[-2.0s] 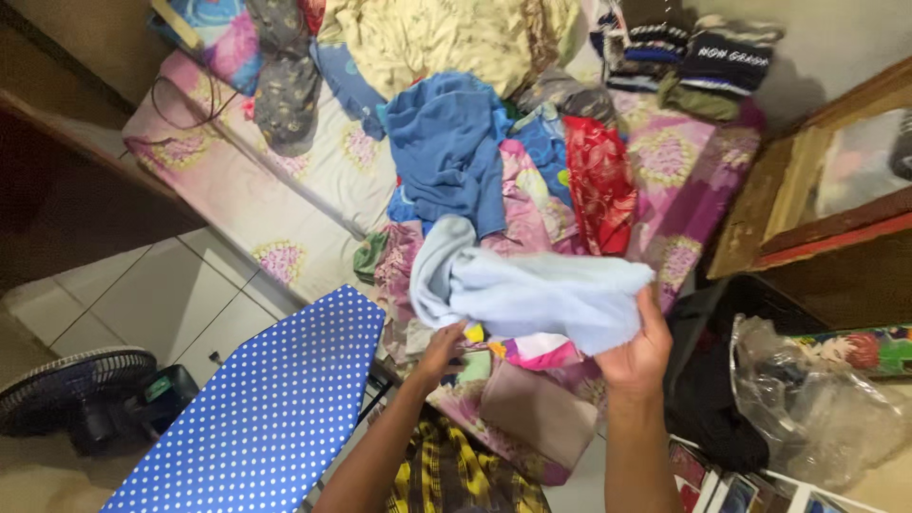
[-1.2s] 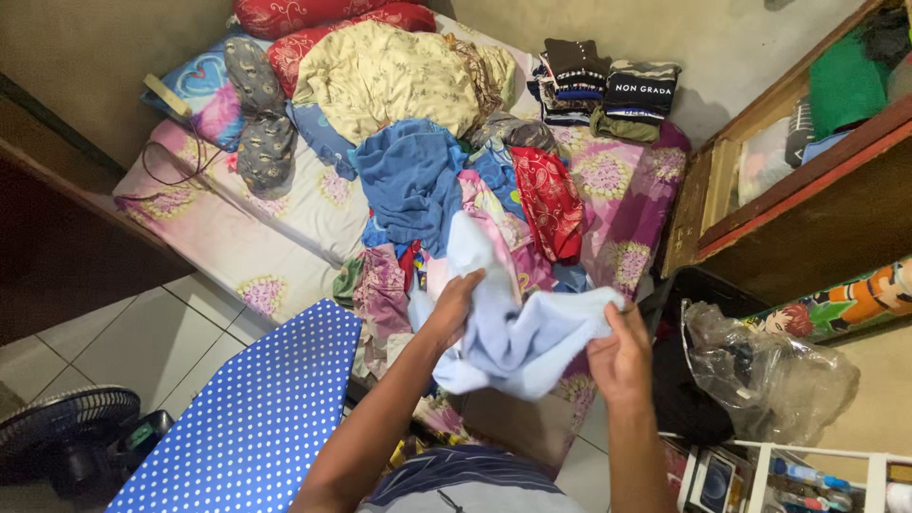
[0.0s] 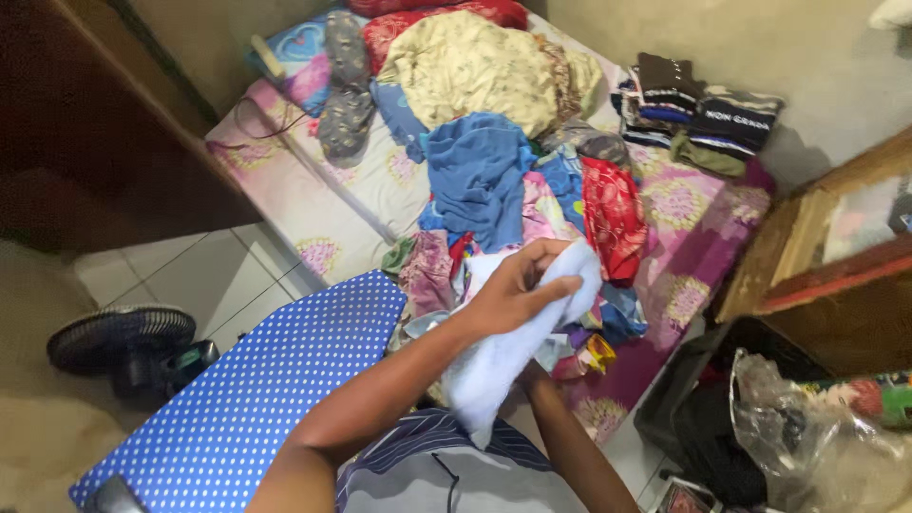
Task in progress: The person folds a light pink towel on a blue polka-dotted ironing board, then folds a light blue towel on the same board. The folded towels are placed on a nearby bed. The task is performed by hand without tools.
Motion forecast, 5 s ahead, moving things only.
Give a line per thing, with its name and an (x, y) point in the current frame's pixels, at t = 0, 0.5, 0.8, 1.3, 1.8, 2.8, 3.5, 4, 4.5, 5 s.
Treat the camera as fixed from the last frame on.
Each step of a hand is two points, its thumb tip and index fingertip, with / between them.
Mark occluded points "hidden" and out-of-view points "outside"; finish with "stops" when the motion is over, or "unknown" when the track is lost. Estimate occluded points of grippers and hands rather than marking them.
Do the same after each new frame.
light blue towel: (510, 345) (542, 288) (527, 267) (467, 340) (480, 317) (548, 298) (525, 297) (556, 267) (574, 258) (521, 254)
left hand: (573, 285)/(579, 251) (458, 365)/(449, 302) (482, 354)/(488, 330) (447, 286)/(445, 291) (455, 292)/(459, 280) (452, 280)/(473, 280) (408, 228)/(418, 229) (374, 197)/(368, 185) (371, 163)/(349, 167) (289, 154)/(273, 145)
right hand: (505, 305)/(495, 300) (554, 236)/(531, 226) (552, 213)/(524, 201) (528, 319)/(497, 310) (528, 317)/(519, 306) (668, 279)/(653, 258) (658, 288)/(646, 282) (768, 270)/(744, 253) (858, 283)/(836, 257) (801, 251)/(784, 233)

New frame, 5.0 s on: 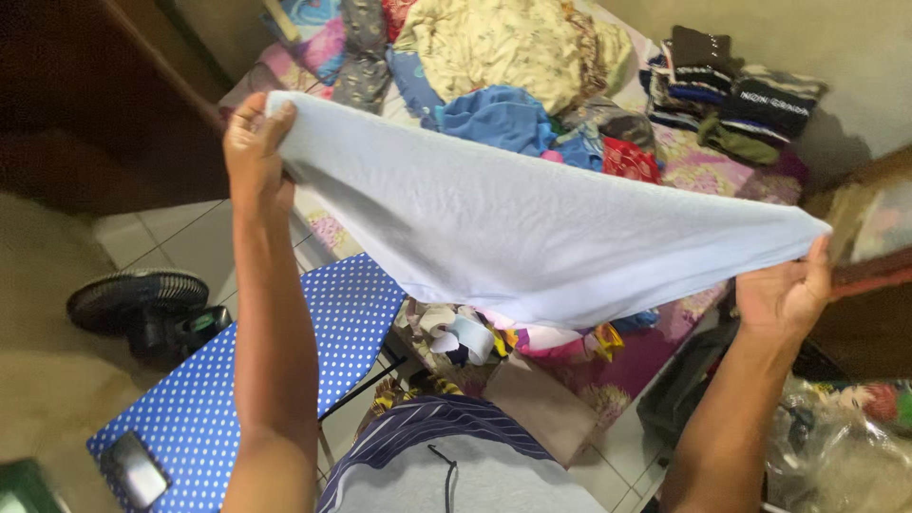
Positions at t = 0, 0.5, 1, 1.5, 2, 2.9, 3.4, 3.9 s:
light blue towel: (530, 228) (351, 213) (219, 254) (170, 237) (208, 332) (151, 388) (155, 375) (151, 381)
left hand: (289, 107)/(272, 97) outside outside outside outside outside outside/(56, 314) outside/(82, 287)
right hand: (822, 240)/(805, 220) (664, 97)/(655, 81) (485, 71)/(482, 46) (431, 27)/(414, 16) (424, 143)/(433, 126) (422, 68)/(428, 39) (109, 265)/(75, 236) (94, 289)/(54, 285)

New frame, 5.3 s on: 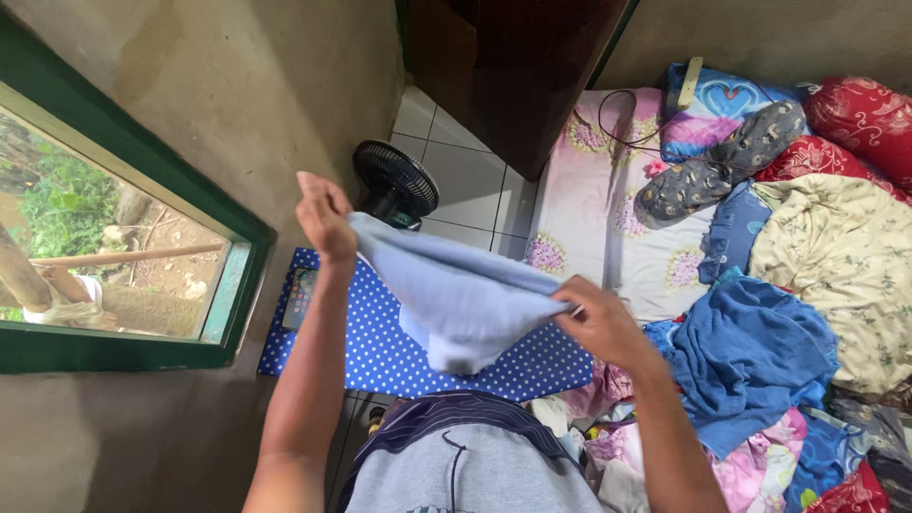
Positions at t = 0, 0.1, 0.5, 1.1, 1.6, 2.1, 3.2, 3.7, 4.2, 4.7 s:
light blue towel: (459, 299) (464, 292) (483, 263) (500, 295) (603, 311) (456, 329) (438, 331) (422, 345) (434, 344) (436, 348)
left hand: (305, 180)/(342, 209) (296, 171)/(334, 203) (359, 177)/(365, 154) (397, 275)/(381, 250) (485, 326)/(481, 310) (377, 356)/(377, 353) (330, 346)/(325, 351) (308, 351)/(294, 349) (407, 338)/(399, 314) (453, 341)/(451, 310)
right hand: (551, 321)/(548, 308) (571, 309)/(574, 292) (622, 258)/(642, 250) (664, 267)/(683, 261) (760, 201)/(789, 201) (428, 234)/(419, 228) (470, 348)/(479, 324) (463, 371)/(469, 349) (545, 308)/(557, 299) (550, 310)/(554, 311)

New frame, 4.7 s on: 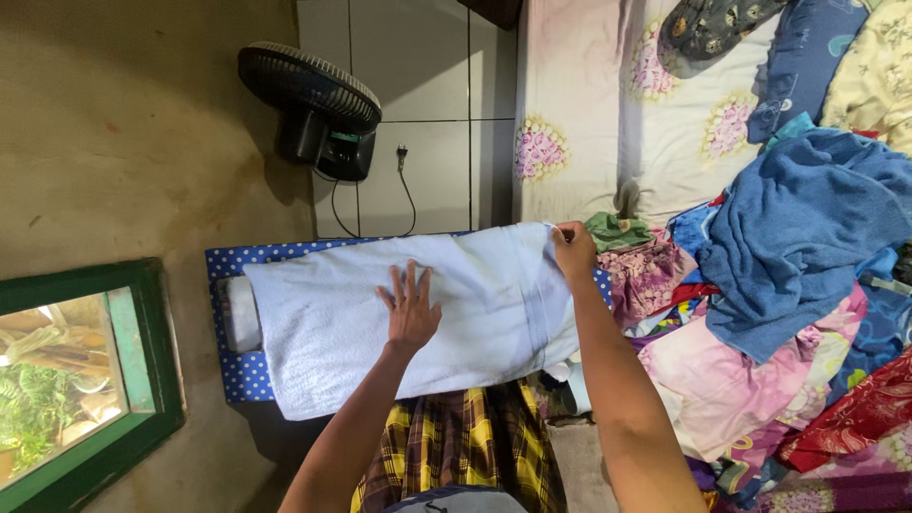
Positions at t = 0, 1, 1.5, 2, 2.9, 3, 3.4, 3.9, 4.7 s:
left hand: (438, 306)/(426, 270) (431, 305)/(420, 271) (432, 304)/(421, 269) (428, 305)/(419, 270) (427, 305)/(417, 270) (427, 304)/(417, 270) (426, 304)/(416, 269) (495, 264)/(471, 225) (554, 299)/(514, 259)
right hand: (554, 231)/(559, 230) (553, 216)/(551, 215) (552, 228)/(549, 228) (553, 233)/(541, 240) (560, 237)/(559, 231) (558, 237)/(558, 229) (555, 252)/(551, 243) (557, 290)/(575, 286) (501, 337)/(516, 318)

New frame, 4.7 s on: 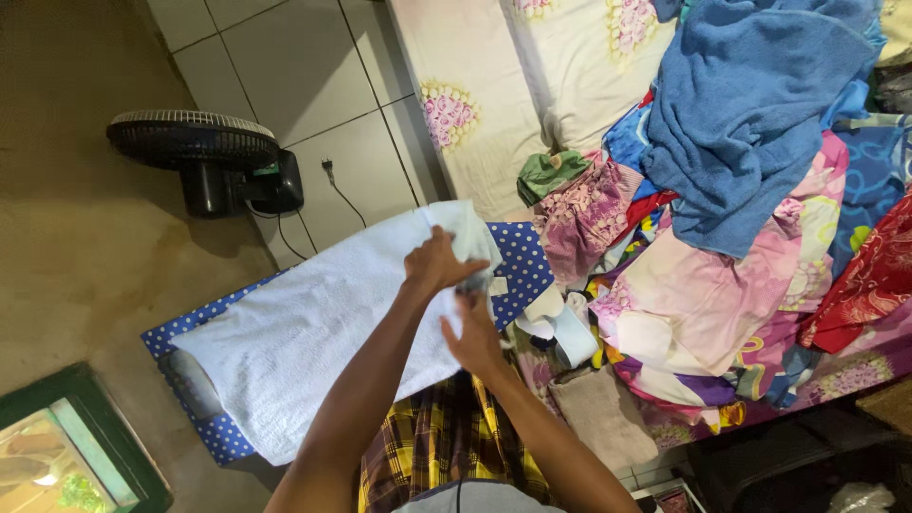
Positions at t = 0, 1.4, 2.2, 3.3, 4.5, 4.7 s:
light blue towel: (345, 328) (331, 326) (325, 329) (341, 327) (355, 320) (356, 318)
left hand: (483, 262)/(437, 235) (419, 272)/(409, 261) (425, 299)/(408, 272) (431, 279)/(423, 274) (430, 267)/(430, 263) (420, 269)/(423, 268)
right hand: (442, 319)/(453, 294) (426, 323)/(436, 316) (459, 270)/(470, 262) (517, 297)/(521, 287) (517, 306)/(525, 313) (532, 308)/(541, 300)

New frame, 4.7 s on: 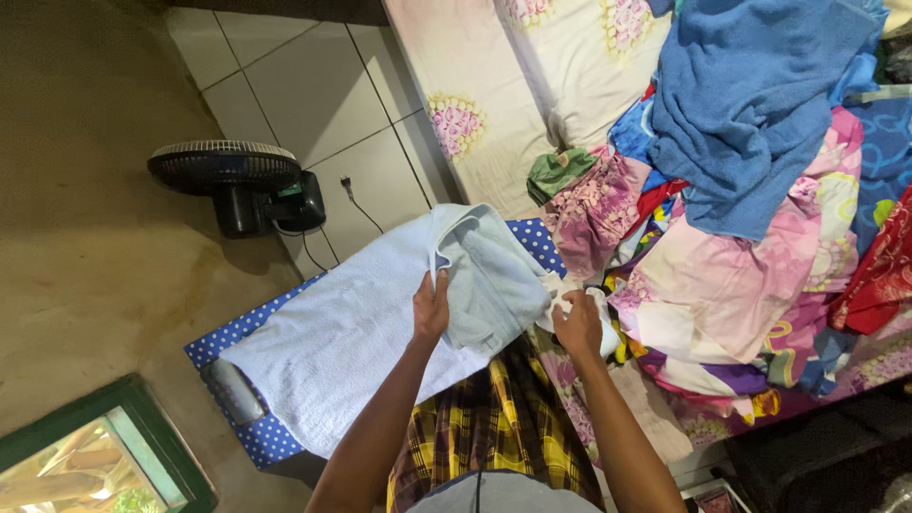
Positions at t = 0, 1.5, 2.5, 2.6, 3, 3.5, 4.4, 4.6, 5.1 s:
light blue towel: (385, 322) (377, 320) (394, 318) (399, 318) (418, 313) (407, 307) (436, 313) (443, 310) (418, 315)
left hand: (443, 271)/(447, 270) (485, 292)/(475, 270) (480, 250)/(489, 231) (481, 238)/(501, 212) (494, 232)/(507, 219) (507, 212)/(489, 186) (408, 320)/(355, 306) (418, 318)/(374, 298) (368, 383)/(327, 403)
right hand: (557, 305)/(565, 297) (495, 319)/(505, 293) (532, 319)/(561, 302) (514, 332)/(545, 307) (536, 335)/(545, 321) (544, 297)/(588, 271) (573, 285)/(588, 260) (580, 282)/(597, 246) (370, 346)/(343, 331)

